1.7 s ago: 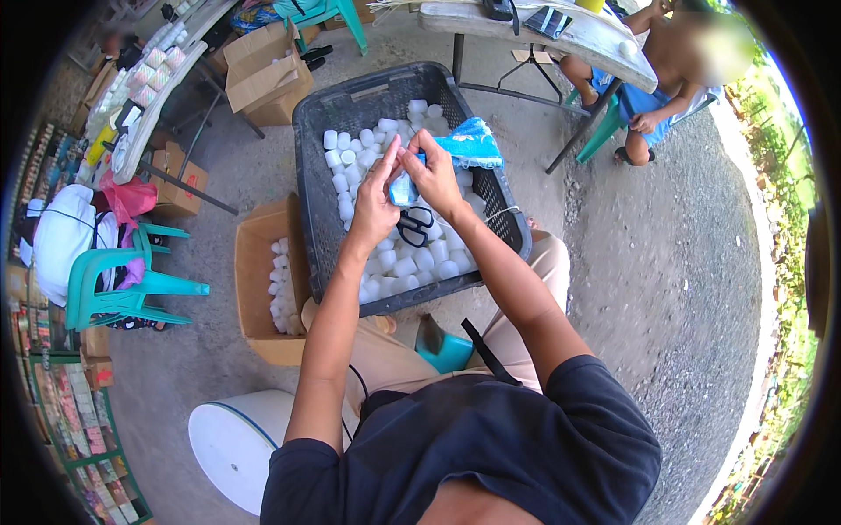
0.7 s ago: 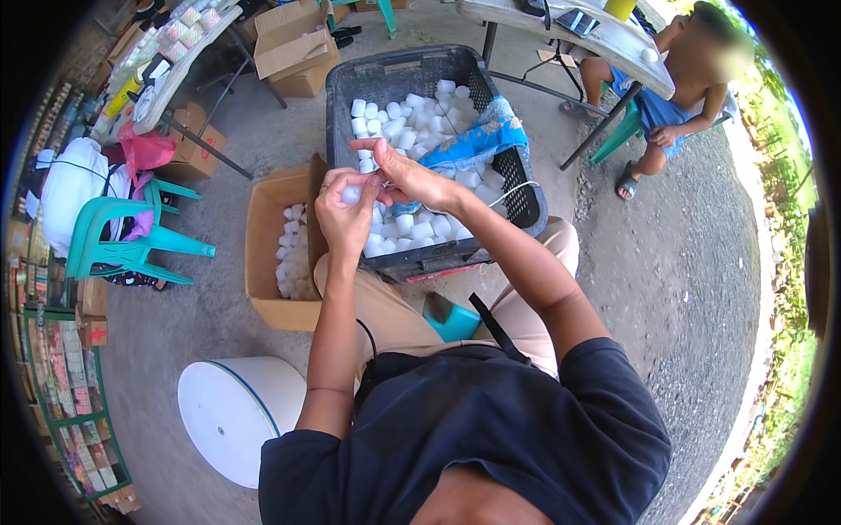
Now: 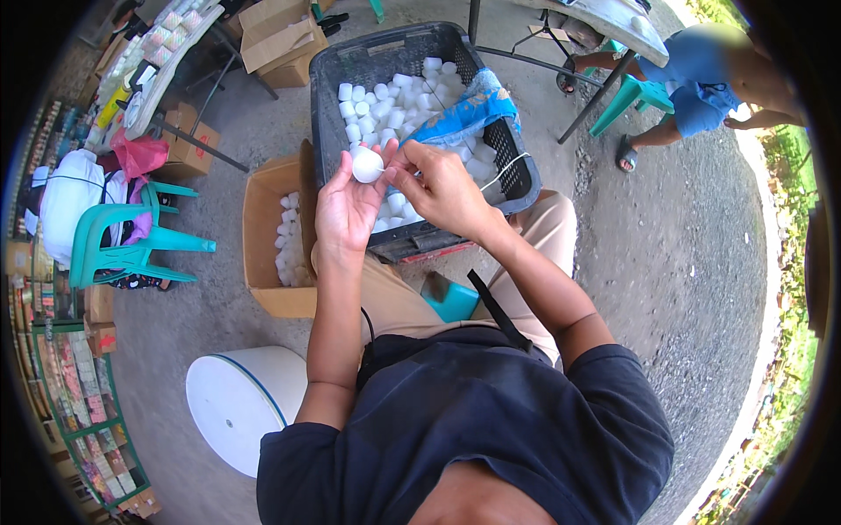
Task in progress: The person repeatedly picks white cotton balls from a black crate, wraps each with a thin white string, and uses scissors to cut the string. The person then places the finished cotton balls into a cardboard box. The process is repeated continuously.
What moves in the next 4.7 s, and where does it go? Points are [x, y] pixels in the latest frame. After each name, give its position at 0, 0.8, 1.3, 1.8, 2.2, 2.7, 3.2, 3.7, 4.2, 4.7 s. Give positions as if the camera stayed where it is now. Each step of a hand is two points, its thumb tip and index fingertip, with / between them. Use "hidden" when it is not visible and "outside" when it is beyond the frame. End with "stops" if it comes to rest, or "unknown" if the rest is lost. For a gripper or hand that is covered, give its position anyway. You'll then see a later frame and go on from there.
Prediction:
small white cylindrical candle: [367, 164] [360, 171] [384, 179] [385, 188] [395, 194] [398, 203] [399, 202] [404, 207] stops
thin white string: [499, 177] [494, 178] [489, 178] [427, 210] [421, 228] [422, 229] [424, 226] [430, 227] [431, 219] [429, 232]
left hand: [338, 152]/[362, 146] [354, 162]/[348, 153] [388, 182]/[383, 155] [381, 172]/[383, 162] [387, 167]/[396, 171] [395, 173]/[402, 176] [393, 172]/[396, 174] [404, 178]/[397, 179] [405, 179]/[399, 176] [383, 175]/[392, 170]
right hand: [398, 174]/[403, 171] [404, 185]/[416, 177] [395, 195]/[401, 170] [409, 130]/[414, 125] [409, 178]/[409, 169] [417, 186]/[418, 179] [408, 174]/[412, 167] [412, 182]/[413, 177] [409, 178]/[412, 176] [406, 182]/[411, 185]

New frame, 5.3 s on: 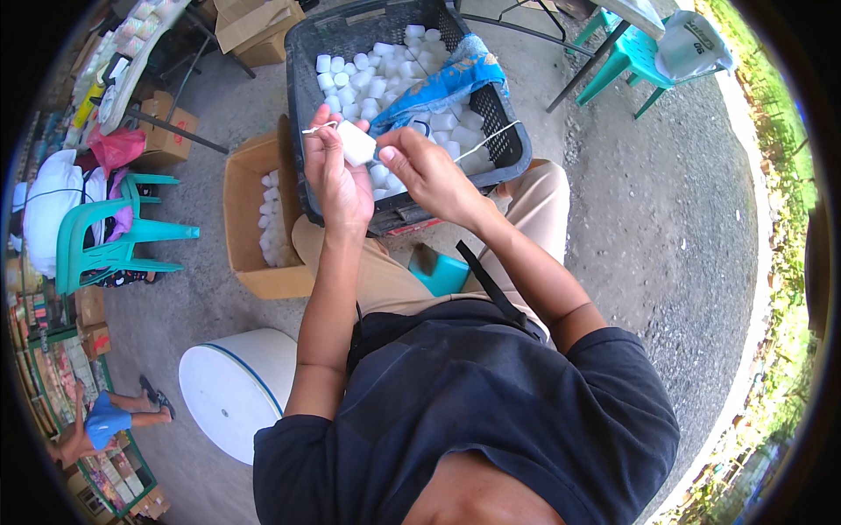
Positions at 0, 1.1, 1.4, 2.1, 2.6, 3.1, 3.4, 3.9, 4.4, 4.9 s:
small white cylindrical candle: [355, 143] [323, 156] [360, 151] [373, 179] [375, 176] [375, 166] [319, 140] [303, 133] [252, 153] hidden
scissors with dark blue handles: [418, 129] [383, 110] [415, 63] [433, 119] [453, 114] [463, 105] [442, 118] [377, 188] [414, 100] [425, 114]
thin white string: [463, 155] hidden hidden [399, 214] [399, 209] [375, 182] [362, 167] [430, 146] [357, 155] [342, 151]
left hand: [320, 127]/[329, 107] [318, 158]/[336, 146] [362, 155]/[368, 136] [363, 182]/[377, 155] [366, 181]/[380, 155] [377, 171]/[379, 144] [308, 155]/[330, 123] [288, 146]/[308, 112] [235, 162]/[267, 159] [240, 179]/[248, 165]
right hand: [387, 152]/[388, 154] [420, 128]/[396, 105] [402, 109]/[403, 45] [417, 170]/[408, 105] [427, 149]/[414, 101] [429, 143]/[428, 81] [424, 136]/[422, 100] [369, 184]/[356, 193] [392, 100]/[404, 104] [428, 110]/[428, 110]

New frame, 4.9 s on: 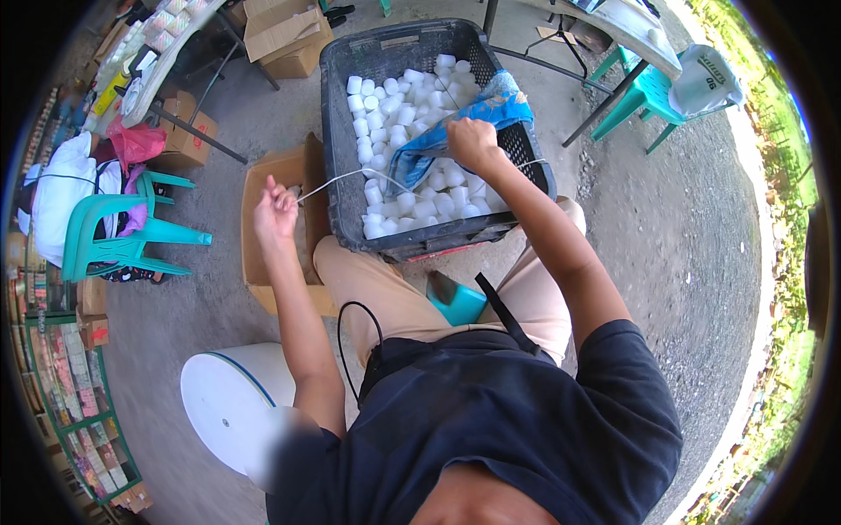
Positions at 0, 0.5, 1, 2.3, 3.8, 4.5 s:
small white cylindrical candle: hidden hidden hidden [441, 86] [368, 94] [372, 88]
blue patterned cloth: [468, 119] [495, 90] [486, 70] [503, 74] [496, 101] [496, 101]
thin white string: [368, 171] [406, 126] hidden hidden [524, 166] [425, 93]
left hand: [261, 188]/[271, 175] [409, 126]/[389, 126] [389, 108]/[388, 124] [445, 101]/[434, 74] [348, 95]/[382, 92] [349, 85]/[381, 84]
right hand: [458, 139]/[457, 138] [432, 128]/[424, 124] [441, 94]/[435, 83] [455, 66]/[435, 80] [392, 113]/[399, 93] [416, 91]/[421, 90]

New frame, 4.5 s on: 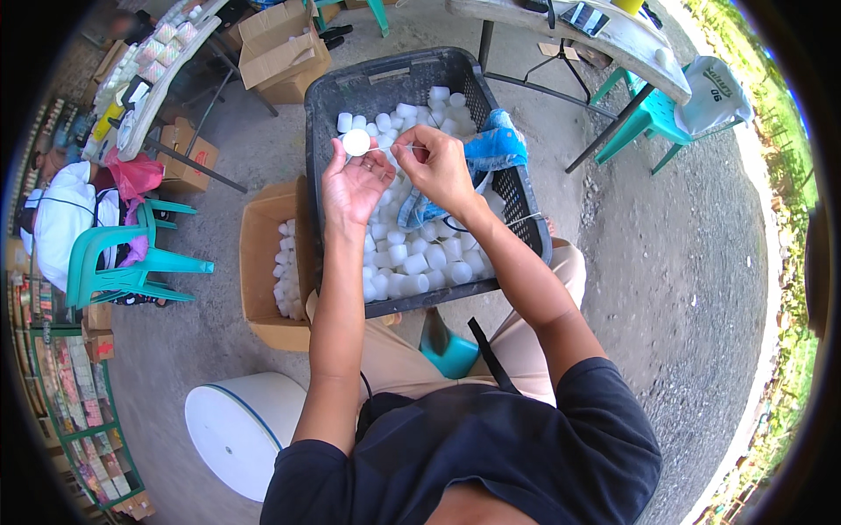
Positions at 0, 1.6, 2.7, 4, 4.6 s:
small white cylindrical candle: [356, 142] [373, 158] [405, 242] [403, 259] hidden
thin white string: [410, 147] [394, 209] [408, 277] [412, 238] [416, 238]
left hand: [331, 141]/[366, 136] [369, 161]/[377, 139] [397, 228]/[413, 219] [408, 241]/[400, 241] [416, 244]/[404, 240]
right hand: [398, 149]/[404, 147] [401, 177]/[411, 143] [424, 212]/[419, 208] [419, 241]/[420, 236] [419, 240]/[418, 241]

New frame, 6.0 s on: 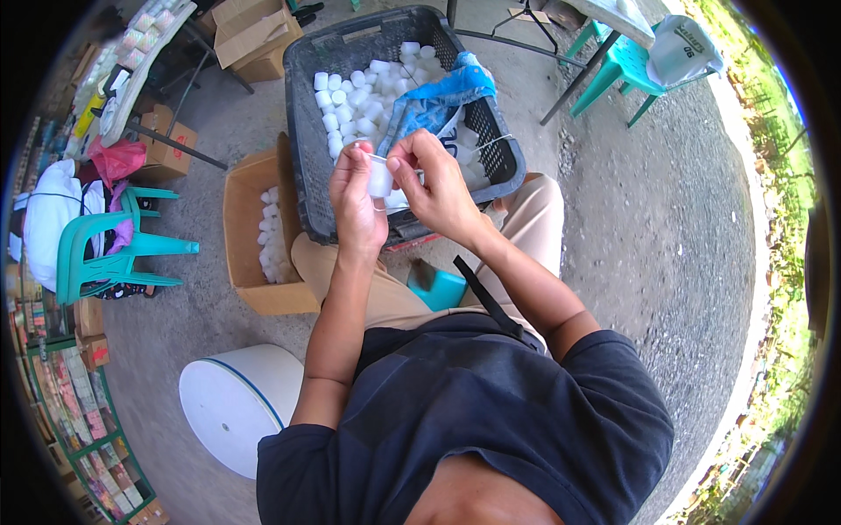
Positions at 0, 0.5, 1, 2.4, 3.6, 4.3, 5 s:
small white cylindrical candle: [378, 179] [291, 159] [331, 168] [365, 171] [283, 158] [233, 199] hidden
scissors with dark blue handles: [444, 142] [434, 147] [429, 149] [412, 138] [373, 220] [391, 135] [405, 170]
thin white string: [386, 209] [351, 196] hidden [489, 141] [348, 180] [325, 208] [304, 198]
yellow utility knife: [120, 458] [120, 458] [120, 458] [120, 458] [120, 458] [120, 458] [465, 79]
left hand: [349, 150]/[365, 146] [279, 166]/[294, 144] [336, 172]/[334, 152] [372, 175]/[367, 150] [272, 173]/[285, 139] [220, 211]/[250, 193] [213, 192]/[215, 181]
right hand: [391, 168]/[400, 162] [419, 159]/[412, 157] [437, 142]/[426, 120] [389, 170]/[392, 118] [364, 212]/[349, 217] [371, 151]/[392, 139] [492, 117]/[492, 103]

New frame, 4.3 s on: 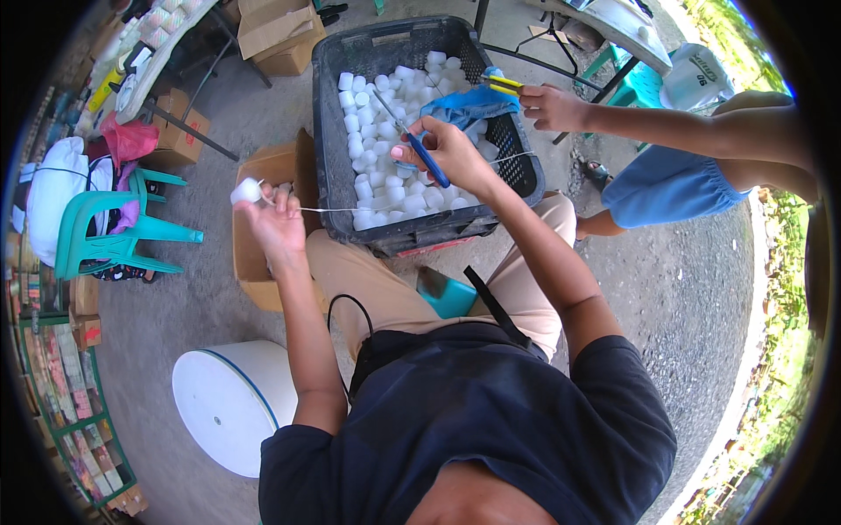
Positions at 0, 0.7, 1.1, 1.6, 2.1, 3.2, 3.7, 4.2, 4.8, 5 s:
small white cylindrical candle: hidden hidden hidden hidden hidden [394, 108] [409, 123] [338, 129] [320, 135] [353, 140]
blue patterned cloth: [463, 108] [463, 108] [463, 108] [466, 98] [485, 82] [461, 95] [473, 114] [441, 88] [467, 115] [467, 115]
scissors with dark blue handles: [414, 142] [421, 180] stops
thin white string: [339, 210] [318, 198] [393, 152] [397, 155] [400, 157] [411, 181] [399, 180] [388, 179] [384, 163] [393, 155]
yellow utility knife: [505, 85] [494, 105] [438, 152] [442, 165] [442, 165] [442, 165] [442, 165] [442, 165] hidden hidden
left hand: [231, 205]/[263, 189] [226, 184]/[229, 173] [352, 128]/[352, 125] [401, 125]/[393, 115] [391, 85]/[410, 106] [373, 110]/[404, 121] [434, 132]/[406, 108] [313, 123]/[343, 134] [301, 133]/[330, 131] [323, 137]/[358, 126]
right hand: [394, 156]/[413, 146] [509, 131]/[509, 118] [452, 161]/[436, 150] [440, 90]/[451, 90] [409, 94]/[404, 81] [440, 96]/[422, 85] [427, 107]/[414, 107] [379, 77]/[387, 51] [405, 168]/[401, 168] [414, 153]/[413, 147]

